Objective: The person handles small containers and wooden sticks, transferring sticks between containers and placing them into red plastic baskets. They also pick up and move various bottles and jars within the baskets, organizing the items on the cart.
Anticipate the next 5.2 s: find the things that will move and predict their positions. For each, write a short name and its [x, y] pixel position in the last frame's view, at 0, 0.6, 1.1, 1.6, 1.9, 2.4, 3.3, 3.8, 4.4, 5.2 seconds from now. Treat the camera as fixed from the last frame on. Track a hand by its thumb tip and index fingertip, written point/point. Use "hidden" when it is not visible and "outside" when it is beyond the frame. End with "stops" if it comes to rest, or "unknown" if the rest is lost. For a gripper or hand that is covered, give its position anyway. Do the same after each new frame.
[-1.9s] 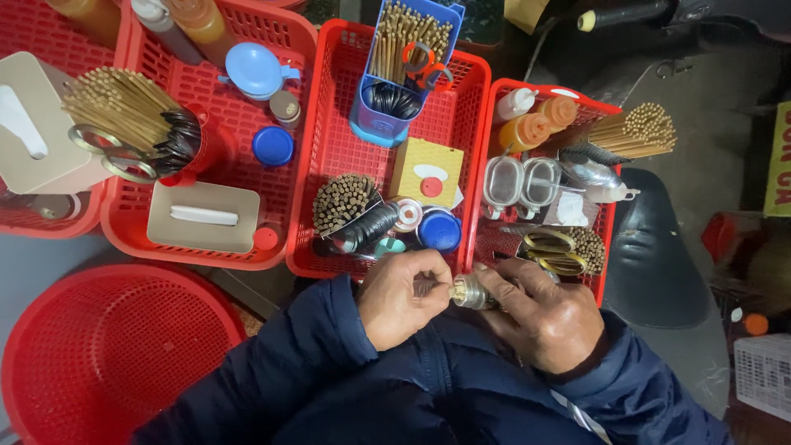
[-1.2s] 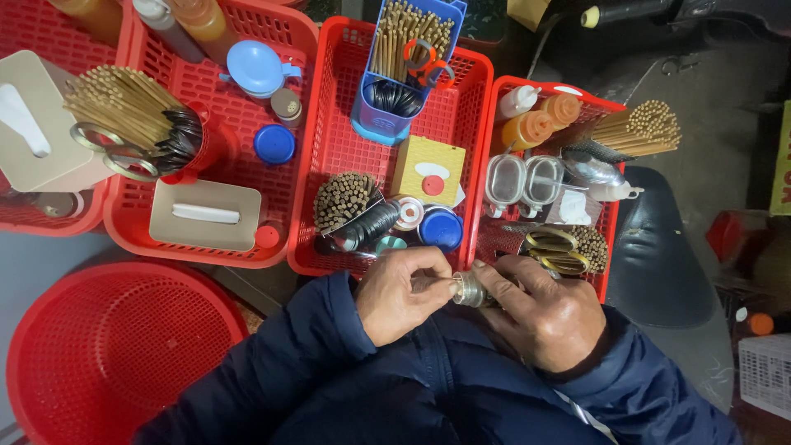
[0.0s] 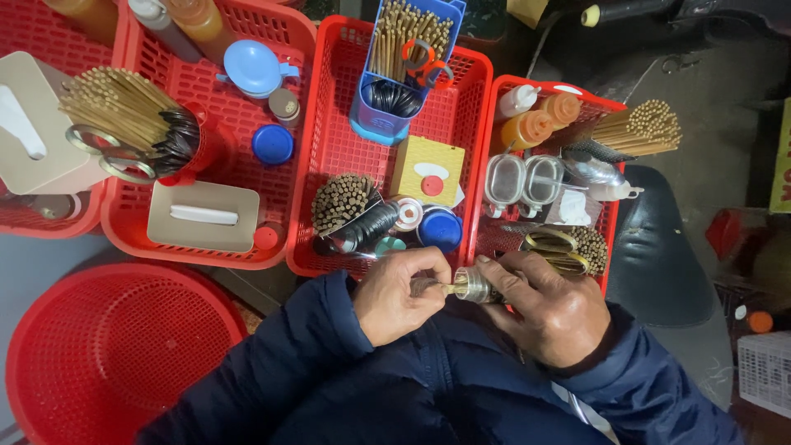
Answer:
small glass jar with dark label: [476, 286] [487, 286] [495, 285] [497, 288] [495, 287] [495, 273] [481, 153] [468, 158] stops
small clear toothpick jar: hidden hidden hidden hidden hidden [416, 295] [406, 319] stops
bunch of toothpicks: [454, 288] [456, 285] [458, 282] [462, 281] [463, 280] [459, 273] [447, 291] [453, 293] [448, 286] [442, 290]
red jar lid: hidden hidden [515, 308] [518, 307] [514, 306] hidden hidden hidden hidden [493, 283]
left hand: [434, 289]/[441, 292] [438, 288]/[436, 291] [433, 288]/[434, 289] [441, 287]/[434, 290] [444, 287]/[435, 286] [435, 276]/[432, 284] [418, 299]/[421, 301] [427, 299]/[428, 308] [419, 294]/[423, 302] [442, 290]/[432, 298]
right hand: [479, 297]/[482, 261] [483, 303]/[492, 260] [481, 303]/[496, 259] [473, 306]/[494, 261] [468, 306]/[491, 260] [467, 291]/[489, 250] [464, 165]/[483, 144] [451, 169]/[471, 147] [471, 177]/[511, 147] [460, 288]/[453, 279]

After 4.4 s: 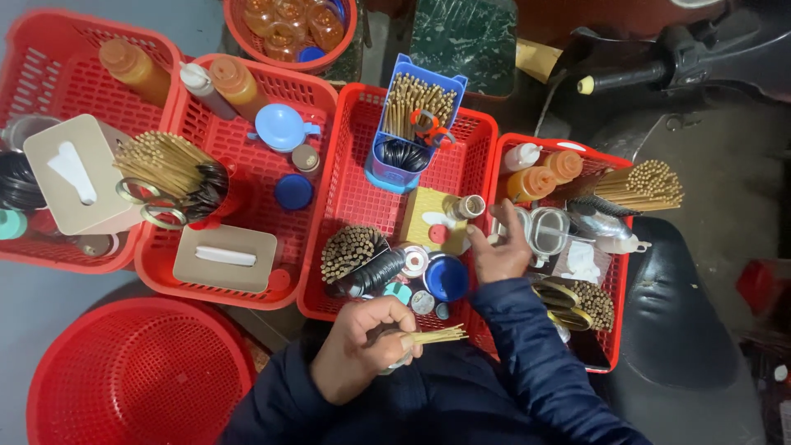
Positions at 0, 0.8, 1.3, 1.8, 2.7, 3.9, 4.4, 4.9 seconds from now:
small clear toothpick jar: [395, 362] [396, 366] [403, 361] [405, 359] [397, 344] [397, 335] [404, 334] [412, 339]
red jar lid: hidden [480, 335] [500, 333] hidden hidden hidden hidden hidden
left hand: [410, 342]/[413, 349] [430, 339]/[422, 347] [416, 311]/[436, 333] [411, 316]/[442, 324] [418, 365]/[421, 342] [413, 354]/[426, 317] [426, 359]/[427, 317] [423, 349]/[422, 321]
right hand: [472, 226]/[510, 199] [448, 338]/[442, 328] [464, 329]/[459, 325] [426, 353]/[415, 331] [425, 354]/[420, 314] [429, 360]/[425, 325] [456, 331]/[457, 295] [432, 349]/[424, 302]

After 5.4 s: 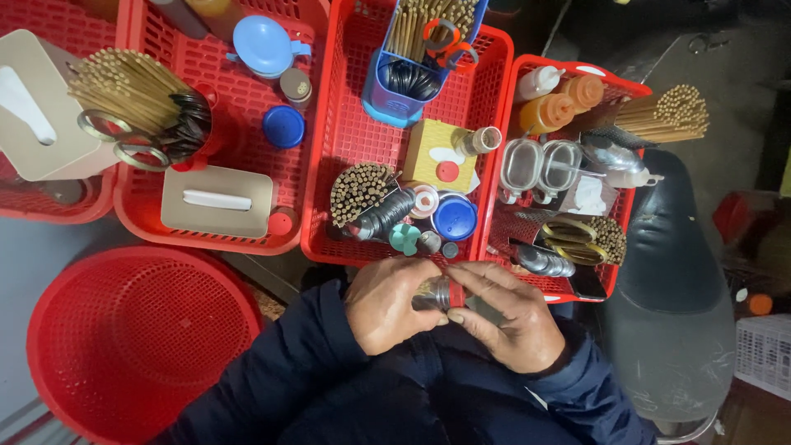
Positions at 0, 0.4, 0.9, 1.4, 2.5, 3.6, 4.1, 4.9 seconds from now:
small clear toothpick jar: [431, 294] [432, 296] [432, 296] [432, 294] [436, 295] [436, 298] [449, 248] [401, 156]
red jar lid: [456, 294] [454, 297] [455, 295] [457, 293] [462, 292] [461, 298] [490, 262] [428, 184]
left hand: [446, 318]/[444, 277] [438, 316]/[440, 276] [443, 319]/[443, 279] [446, 318]/[447, 275] [451, 314]/[452, 273] [451, 313]/[453, 283] [428, 292]/[418, 235] [352, 331]/[346, 313]
right hand: [452, 316]/[449, 270] [451, 291]/[446, 291] [466, 294]/[463, 262] [467, 296]/[466, 299] [456, 311]/[465, 275] [449, 309]/[460, 288] [475, 270]/[498, 250] [399, 164]/[410, 150]

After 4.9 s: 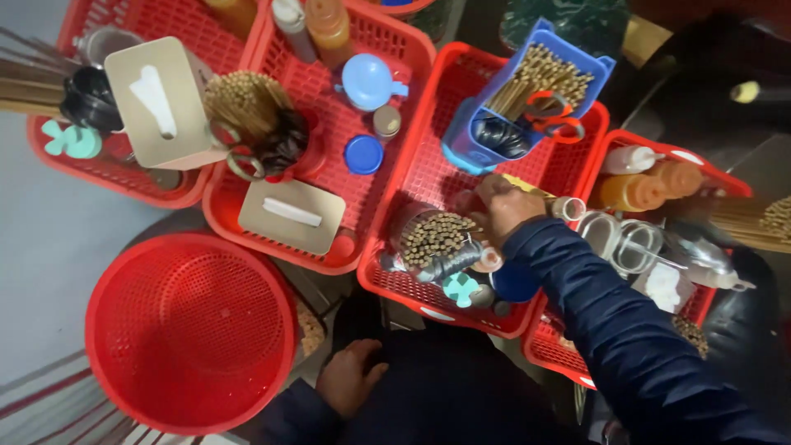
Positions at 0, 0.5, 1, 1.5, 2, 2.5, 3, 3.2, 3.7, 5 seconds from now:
small glass jar with dark label: [562, 209] [562, 209] [562, 209] [556, 209] [551, 210] [599, 310] [538, 380] [554, 386] [531, 384] [525, 374]
red jar lid: [498, 241] [475, 204] stops
red jar lid: [517, 231] [517, 231] [513, 229] [548, 253] [600, 289] [683, 346] outside outside [599, 434] [570, 397]
left hand: [385, 366]/[382, 346] [383, 360]/[383, 341] [418, 356]/[429, 329] [596, 242]/[622, 189] [554, 225]/[569, 192] [640, 326]/[637, 316] [556, 412]/[580, 401] [591, 427]/[579, 391] [538, 431]/[542, 400] [535, 410]/[551, 371]
right hand: [470, 213]/[483, 201] [520, 242]/[527, 226] [503, 237]/[518, 225] [508, 246]/[517, 229] [534, 270]/[552, 261] [678, 347]/[708, 324] outside/[653, 422] outside/[666, 429] outside/[610, 413] [558, 405]/[569, 379]

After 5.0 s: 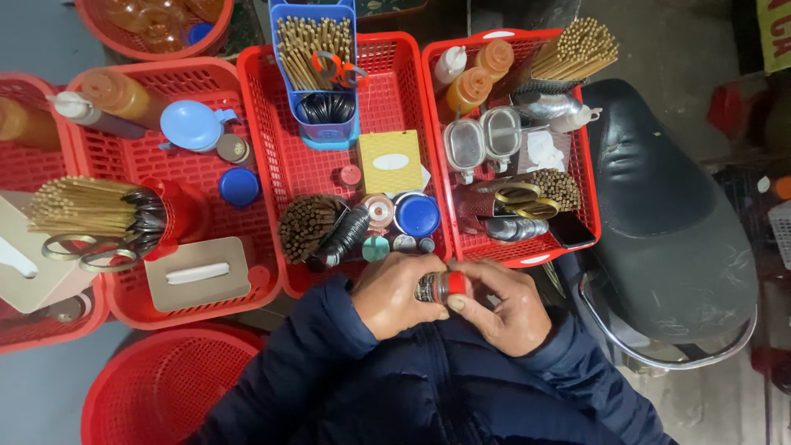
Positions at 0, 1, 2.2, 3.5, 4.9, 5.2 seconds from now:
small glass jar with dark label: [431, 288] [445, 281] [476, 284] [456, 274] [444, 283] [446, 279]
red jar lid: [456, 286] [471, 278] [491, 285] [469, 271] [459, 278] [461, 273]
left hand: [443, 311]/[446, 274] [461, 306]/[462, 275] [486, 308]/[486, 280] [471, 294]/[464, 269] [451, 306]/[457, 266] [454, 300]/[458, 263]
right hand: [445, 297]/[449, 272] [472, 293]/[478, 284] [535, 275]/[528, 276] [508, 240]/[507, 228] [538, 239]/[537, 231] [522, 244]/[526, 230]

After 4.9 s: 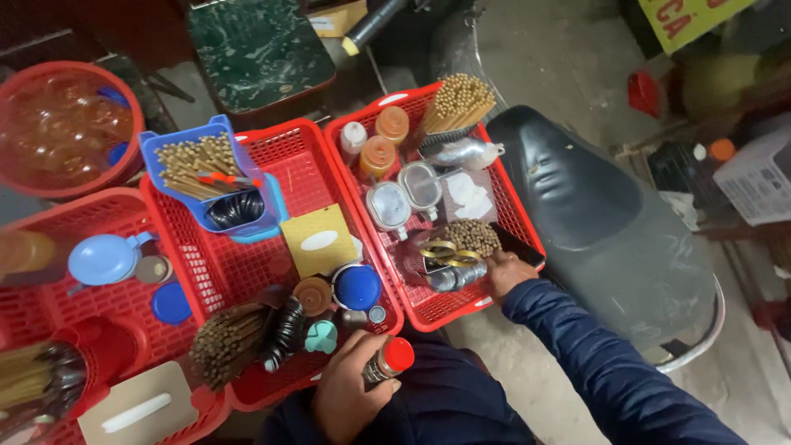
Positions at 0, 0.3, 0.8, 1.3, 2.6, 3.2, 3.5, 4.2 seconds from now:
small glass jar with dark label: [382, 366] [383, 361] [386, 347] [381, 338] stops
red jar lid: [398, 355] [399, 349] [400, 335] [387, 328] [390, 318] stops
left hand: [394, 389]/[393, 342] [397, 381]/[394, 338] [398, 365]/[397, 331] [395, 354]/[378, 321] [396, 344]/[379, 307] [395, 348]/[380, 312] stops
right hand: [487, 275]/[486, 266] [474, 284]/[475, 268] [511, 170]/[512, 182] [473, 121]/[477, 120] [479, 132]/[490, 132] [451, 116]/[465, 86] [449, 104]/[480, 65] [465, 138]/[446, 100]

